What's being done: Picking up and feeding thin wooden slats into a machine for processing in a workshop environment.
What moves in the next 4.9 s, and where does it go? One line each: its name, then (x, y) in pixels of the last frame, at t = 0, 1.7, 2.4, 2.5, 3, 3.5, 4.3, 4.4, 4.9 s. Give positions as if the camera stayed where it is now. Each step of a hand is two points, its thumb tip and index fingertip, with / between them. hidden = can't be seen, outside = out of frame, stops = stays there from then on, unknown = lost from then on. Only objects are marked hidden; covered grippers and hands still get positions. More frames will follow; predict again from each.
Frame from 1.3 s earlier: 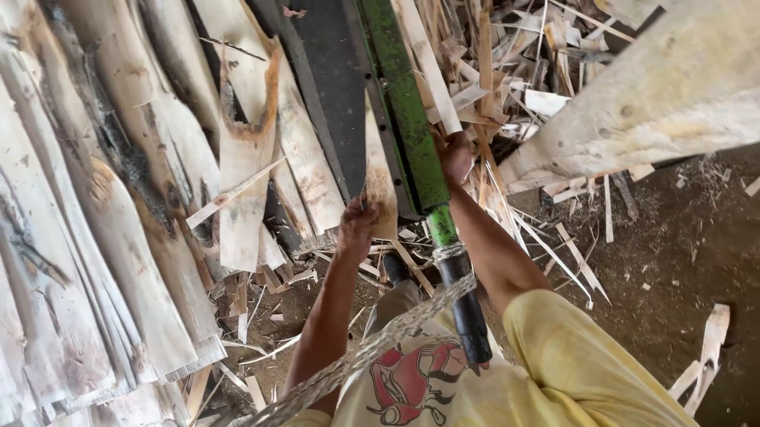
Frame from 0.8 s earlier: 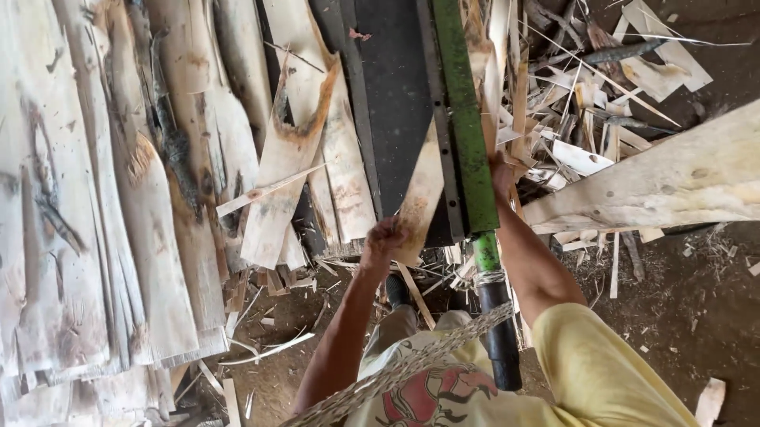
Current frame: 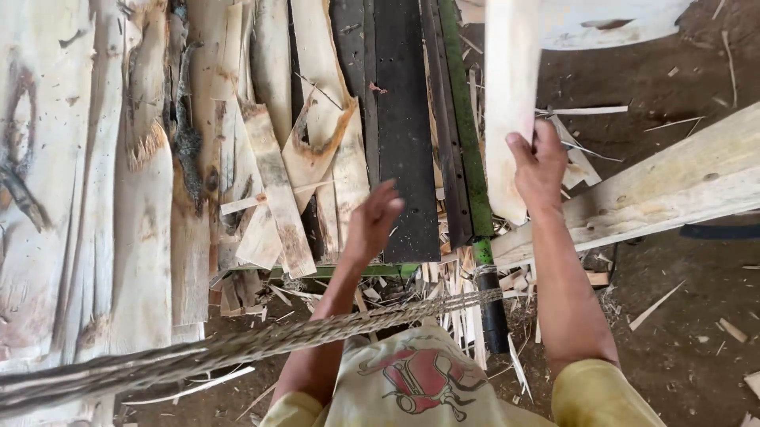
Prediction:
green cutter blade lever with black handle: (463, 142) (465, 178) (463, 180) (467, 183) (474, 179) (463, 189) (454, 191) (449, 192) (452, 182)
long pale wood slat: hidden hidden (349, 169) (370, 168) (422, 166) (431, 168) (432, 176) (433, 174) (418, 167)
right hand: (512, 132)/(521, 134) (475, 297)/(493, 259) (472, 310)/(490, 288) (473, 310)/(493, 290) (480, 301)/(505, 262) (470, 309)/(491, 270) (477, 306)/(495, 271) (469, 308)/(485, 279) (471, 318)/(475, 292)

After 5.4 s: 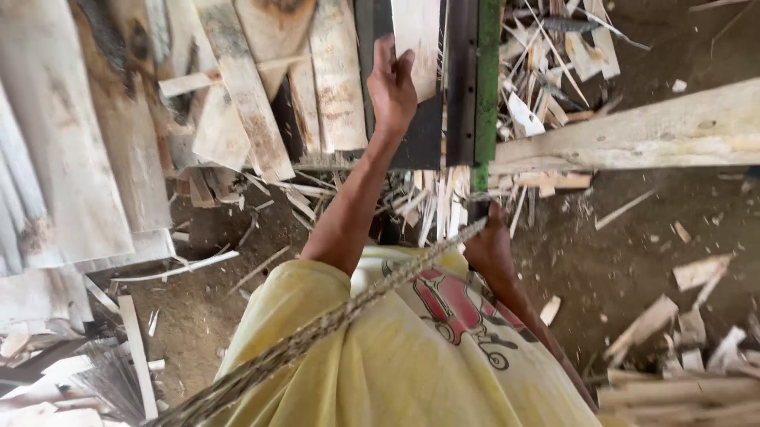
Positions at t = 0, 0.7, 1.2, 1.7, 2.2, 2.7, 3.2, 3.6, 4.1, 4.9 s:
green cutter blade lever with black handle: (477, 89) (479, 81) (479, 81) (479, 81) (457, 88) (466, 94) (464, 93) (476, 83) (463, 102) (464, 72)
wood slat with grey and reddish stains: (243, 81) (243, 81) (243, 81) (204, 37) (333, 90) (347, 92) (343, 80) (323, 51) (310, 104) (247, 73)
long pale wood slat: (417, 36) (388, 102) (128, 78) (103, 82) stops
left hand: (405, 59)/(400, 52) (377, 183)/(372, 172) (173, 124)/(143, 117) (265, 142)/(226, 127) (269, 178)/(278, 163) (264, 82)/(272, 87) (259, 66)/(267, 66) (276, 100)/(278, 89) (303, 161)/(326, 154) (290, 176)/(293, 180)
right hand: (463, 227)/(483, 208) (408, 230)/(408, 205) (415, 236)/(409, 208) (457, 212)/(456, 192) (465, 251)/(494, 175) (462, 230)/(494, 182) (468, 223)/(493, 180) (464, 219)/(492, 179) (466, 230)/(484, 190) (462, 232)/(487, 193)

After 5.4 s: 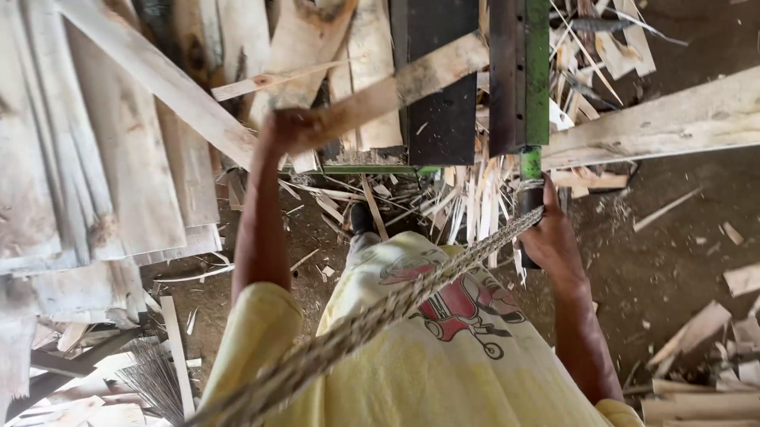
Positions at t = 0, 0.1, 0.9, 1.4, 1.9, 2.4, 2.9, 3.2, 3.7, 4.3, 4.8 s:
green cutter blade lever with black handle: (522, 77) (523, 84) (502, 87) (510, 74) (522, 50) (521, 48) (523, 41) (524, 44) (524, 55) stops
wood slat with grey and reddish stains: (392, 93) (384, 77) (379, 54) (316, 67) (189, 106) (187, 100) (192, 103) (152, 106) (104, 98) stops
long pale wood slat: (148, 74) (148, 74) (148, 74) (148, 74) (148, 74) (184, 88) (213, 100) (160, 103) (86, 98) (86, 98) hidden
thin narrow wood strip: (271, 79) (271, 79) (271, 79) (271, 79) (271, 79) (271, 79) (271, 79) (271, 79) (271, 79) (279, 82) (418, 121)
left hand: (308, 124)/(313, 117) (291, 89)/(301, 86) (297, 43)/(286, 38) (286, 129)/(287, 138) (244, 162)/(233, 162) (251, 155)/(242, 162) (263, 159)/(254, 158) (222, 160)/(205, 162) (305, 141)/(259, 107) (264, 104)/(256, 79) (365, 144)/(365, 148)
right hand: (515, 217)/(541, 171) (514, 220)/(543, 173) (496, 215)/(517, 190) (498, 218)/(523, 196) (513, 210)/(527, 198) (518, 219)/(530, 196) (518, 220)/(524, 197) (522, 214)/(524, 194) (509, 211)/(521, 197) stops

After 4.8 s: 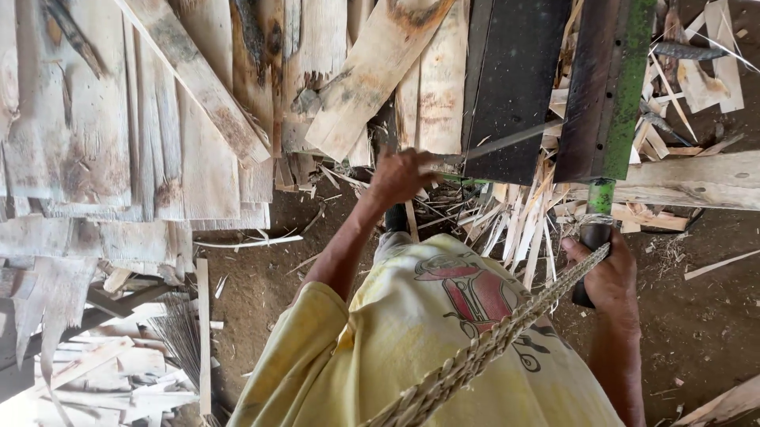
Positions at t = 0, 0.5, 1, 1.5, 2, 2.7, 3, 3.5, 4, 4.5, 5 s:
green cutter blade lever with black handle: (609, 95) (606, 102) (620, 95) (611, 106) (602, 129) (597, 126) (602, 130) (597, 131) (598, 132) (609, 141) (609, 141)
wide veneer slat with dark-rimmed knot hole: (386, 53) (384, 60) (388, 50) (456, 82) (484, 114) (477, 113) (475, 112) (478, 112) (482, 112) (485, 146) (481, 150)
left hand: (427, 156)/(426, 159) (362, 147)/(338, 115) (345, 143)/(338, 125) (413, 168)/(418, 163) (442, 186)/(446, 172) (462, 183)/(485, 184) (429, 188)/(446, 183) (463, 190)/(457, 188) (476, 187)/(469, 185) (475, 226)/(479, 226) (476, 213)/(456, 204)
right hand: (565, 242)/(583, 236) (565, 244)/(583, 239) (569, 245)/(584, 237) (574, 244)/(575, 239) (572, 239)/(577, 233) (568, 243)/(574, 233) (567, 243)/(577, 234) (561, 247)/(564, 235) (564, 244)/(576, 232) (494, 238)/(496, 234) (486, 246)/(492, 240)

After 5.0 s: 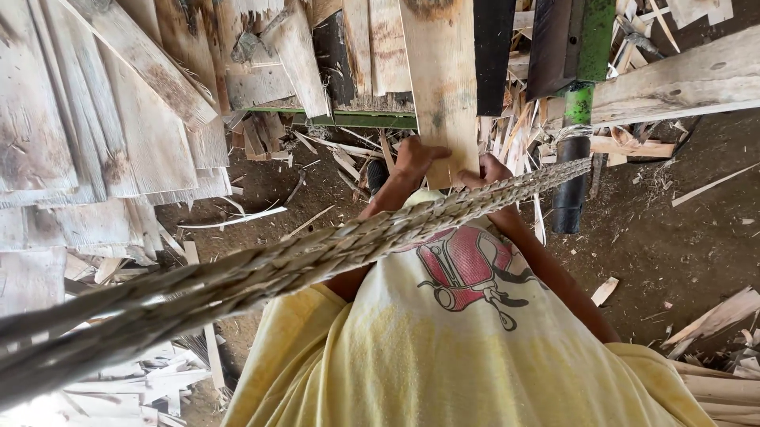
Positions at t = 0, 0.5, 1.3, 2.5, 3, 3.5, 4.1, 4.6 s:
green cutter blade lever with black handle: (576, 47) (576, 47) (571, 20) (554, 27) (564, 19) (568, 8) (541, 23) (549, 20)
wide veneer slat with dark-rimmed knot hole: (443, 77) (458, 71) (480, 30) (466, 20) (430, 42) (436, 18) (422, 27) (409, 16)
left hand: (448, 151)/(428, 146) (453, 149)/(443, 144) (454, 111)/(438, 61) (440, 77)/(435, 62) (349, 50)/(346, 36) outside (347, 21)/(342, 7) (375, 70)/(365, 31)
right hand: (461, 184)/(466, 177) (462, 175)/(464, 164) (572, 163)/(560, 132) (527, 182)/(544, 156) (537, 173)/(557, 143) (547, 163)/(562, 140) (513, 180)/(535, 160) (515, 179)/(537, 161)

